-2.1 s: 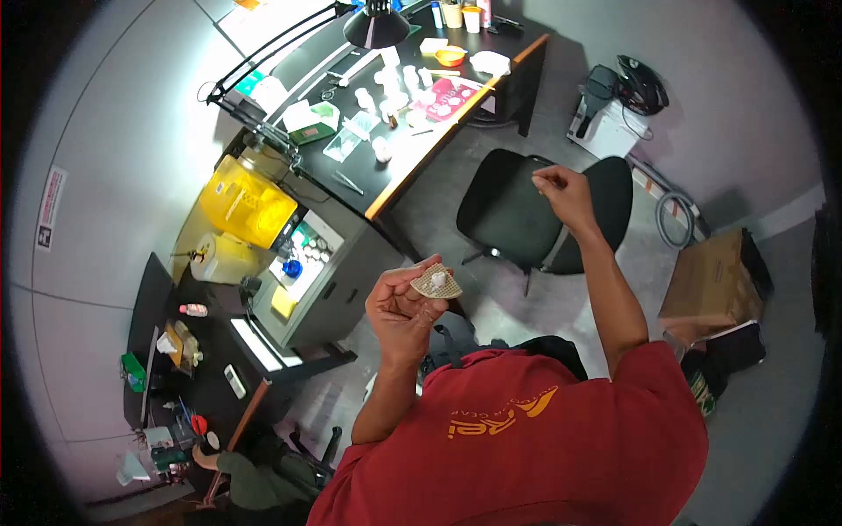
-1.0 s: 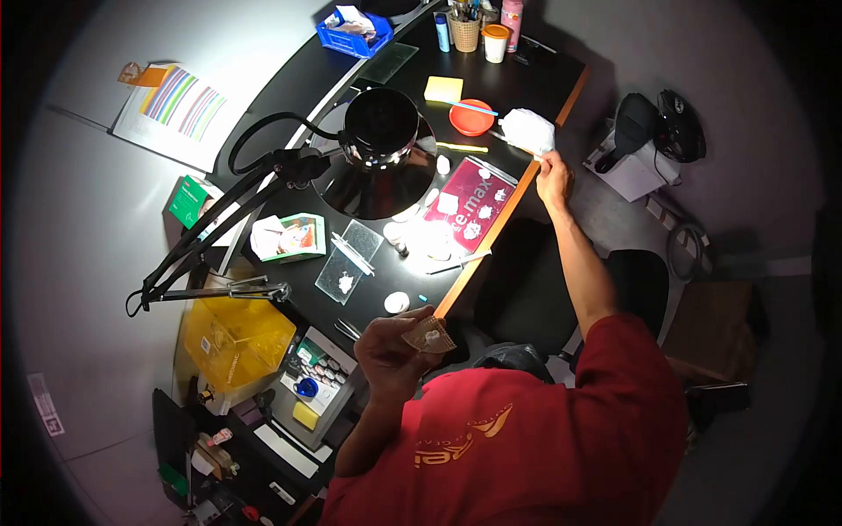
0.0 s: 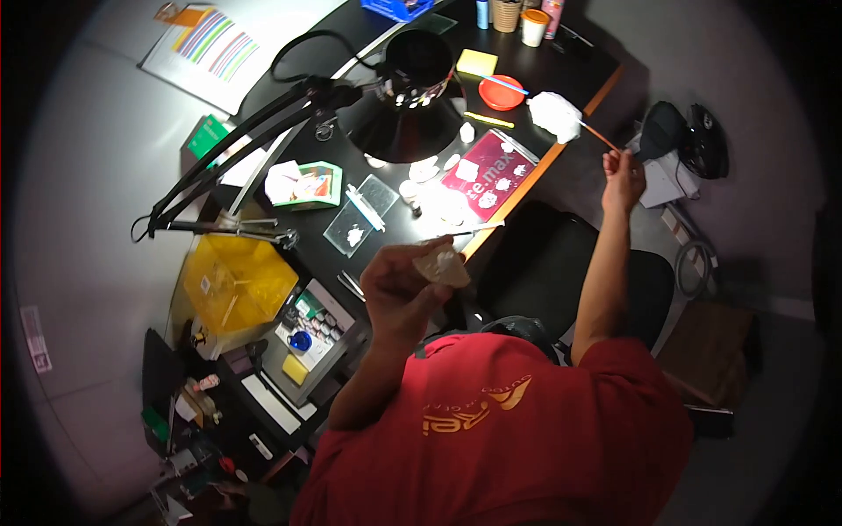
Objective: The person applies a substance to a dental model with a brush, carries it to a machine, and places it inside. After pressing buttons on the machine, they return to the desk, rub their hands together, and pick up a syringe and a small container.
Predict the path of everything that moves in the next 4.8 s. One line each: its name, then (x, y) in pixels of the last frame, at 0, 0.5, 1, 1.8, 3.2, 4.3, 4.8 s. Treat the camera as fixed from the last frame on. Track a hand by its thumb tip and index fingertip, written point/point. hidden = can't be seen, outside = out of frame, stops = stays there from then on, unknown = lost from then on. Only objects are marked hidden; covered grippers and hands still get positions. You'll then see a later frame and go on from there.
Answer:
beige honeycomb firing tray with dental crown: (443, 267) (463, 246) (428, 256) (397, 217) (392, 211) (390, 209) (389, 221)
thin brush with brown handle: (599, 137) (655, 208) (532, 274) (464, 246) (459, 215) (456, 213) (457, 221)
left hand: (440, 288)/(422, 244) (463, 262)/(453, 225) (425, 269)/(421, 235) (394, 229)/(388, 204) (385, 224)/(383, 202) (384, 222)/(379, 203) (384, 236)/(379, 203)
right hand: (626, 150)/(622, 151) (674, 247)/(668, 240) (569, 277)/(554, 257) (448, 240)/(445, 231) (438, 208)/(434, 203) (434, 208)/(432, 200) (438, 217)/(430, 213)

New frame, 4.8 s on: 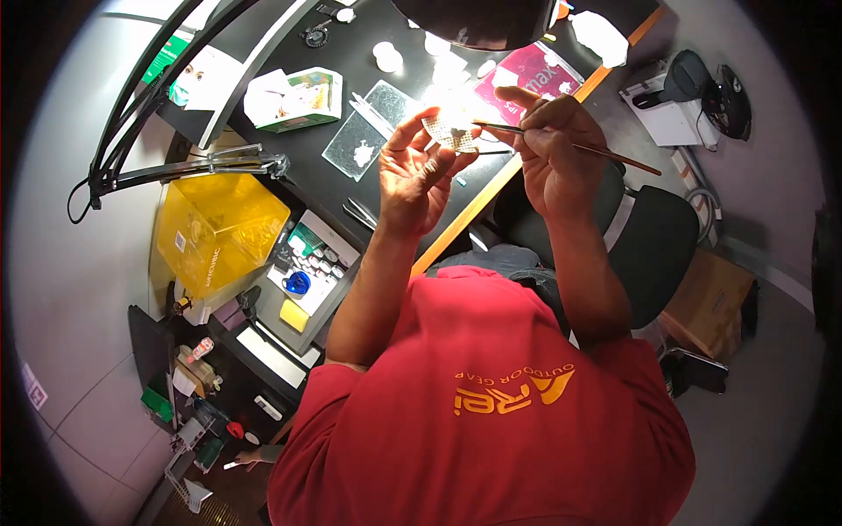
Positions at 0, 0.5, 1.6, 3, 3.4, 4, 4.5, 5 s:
beige honeycomb firing tray with dental crown: (451, 131) (455, 133) (454, 135) (452, 133) (453, 131) (457, 139) (456, 133) (453, 151)
thin brush with brown handle: (567, 142) (569, 137) (565, 133) (562, 134) (564, 134) (578, 143) (573, 137) (555, 130)
left hand: (445, 154)/(432, 105) (450, 154)/(441, 107) (448, 156)/(442, 109) (446, 153)/(441, 111) (444, 149)/(439, 109) (447, 164)/(442, 106) (445, 157)/(443, 101) (438, 168)/(452, 112)
right hand: (535, 132)/(528, 126) (539, 129)/(532, 127) (536, 128)/(527, 115) (537, 128)/(531, 120) (539, 124)/(534, 122) (552, 139)/(547, 130) (537, 132)/(536, 129) (518, 133)/(517, 130)

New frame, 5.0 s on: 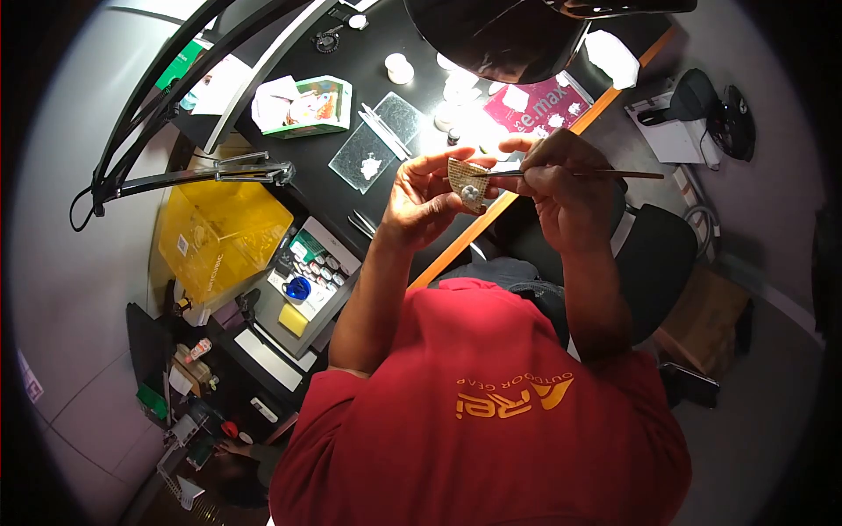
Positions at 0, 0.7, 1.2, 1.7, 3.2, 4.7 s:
beige honeycomb firing tray with dental crown: (467, 184) (471, 194) (458, 195) (430, 216) (444, 204) (624, 488)
thin brush with brown handle: (570, 172) (575, 181) (628, 162) (582, 22) (573, 25) hidden
left hand: (452, 201)/(468, 143) (454, 214)/(474, 152) (441, 218)/(454, 153) (417, 236)/(423, 177) (430, 228)/(437, 166) (622, 490)/(631, 484)
right hand: (533, 172)/(533, 170) (532, 184)/(535, 187) (586, 146)/(594, 146) (579, 22)/(578, 24) (588, 28)/(583, 39) (602, 505)/(598, 506)

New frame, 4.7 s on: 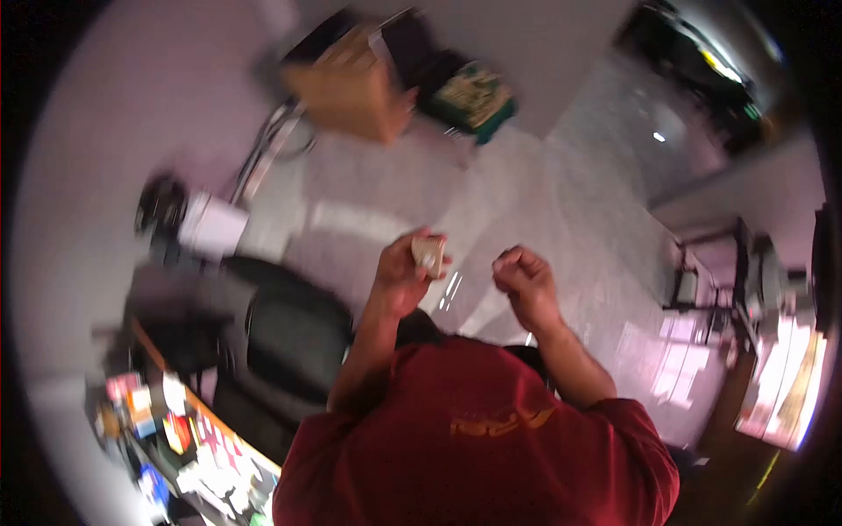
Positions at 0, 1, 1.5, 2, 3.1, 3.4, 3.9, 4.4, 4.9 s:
beige honeycomb firing tray with dental crown: (428, 254) (723, 237) (757, 287) (774, 329) (787, 349) (789, 341) (790, 338) (793, 325) (791, 314)
left hand: (420, 272)/(425, 228) (720, 234)/(725, 235) (755, 284)/(757, 285) (773, 326)/(774, 330) (785, 349)/(787, 346) (787, 343)/(789, 338) (788, 340)/(790, 333) (786, 341)/(786, 335) (781, 345)/(781, 340)
right hand: (496, 264)/(501, 272) (730, 270)/(728, 275) (762, 310)/(760, 312) (769, 347)/(768, 348) (785, 354)/(787, 354) (787, 346)/(790, 346) (789, 344)/(790, 342) (791, 328)/(791, 328) (790, 316)/(790, 316)

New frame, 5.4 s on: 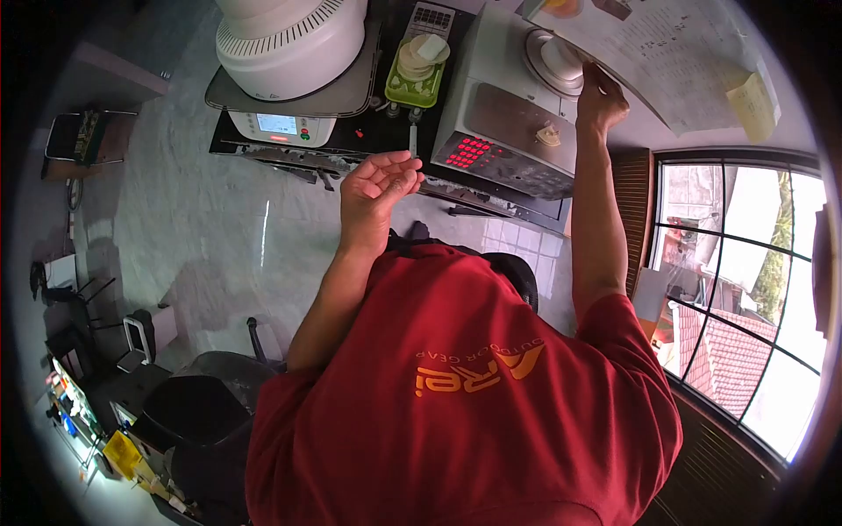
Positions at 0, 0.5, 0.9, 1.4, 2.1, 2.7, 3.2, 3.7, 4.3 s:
right hand: (586, 65)/(594, 66) (585, 67)/(591, 62) (587, 72)/(593, 61) (551, 194)/(552, 190) (507, 228)/(504, 201) (506, 212)/(502, 200) (480, 230)/(473, 216) (419, 211)/(414, 184) (224, 211)/(229, 211)

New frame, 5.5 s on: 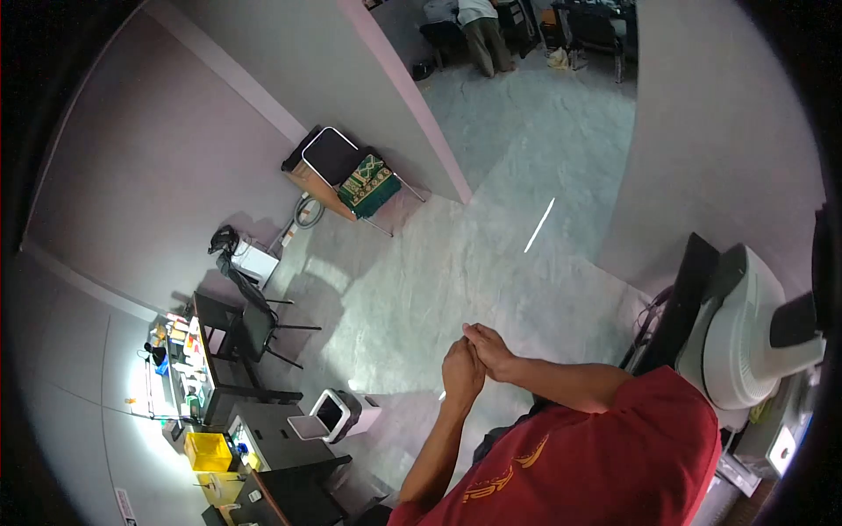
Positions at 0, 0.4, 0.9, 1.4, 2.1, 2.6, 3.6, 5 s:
left hand: (478, 346)/(472, 340) (481, 306)/(468, 273) (388, 246)/(390, 243) (369, 194)/(371, 181) (342, 197)/(343, 198) (326, 191)/(321, 188) (288, 208)/(295, 209) (146, 280)/(145, 272)
right hand: (465, 326)/(464, 339) (448, 272)/(433, 283) (381, 241)/(371, 248) (365, 195)/(356, 205) (337, 185)/(330, 194) (324, 185)/(319, 197) (317, 202)/(313, 213) (176, 247)/(174, 251)

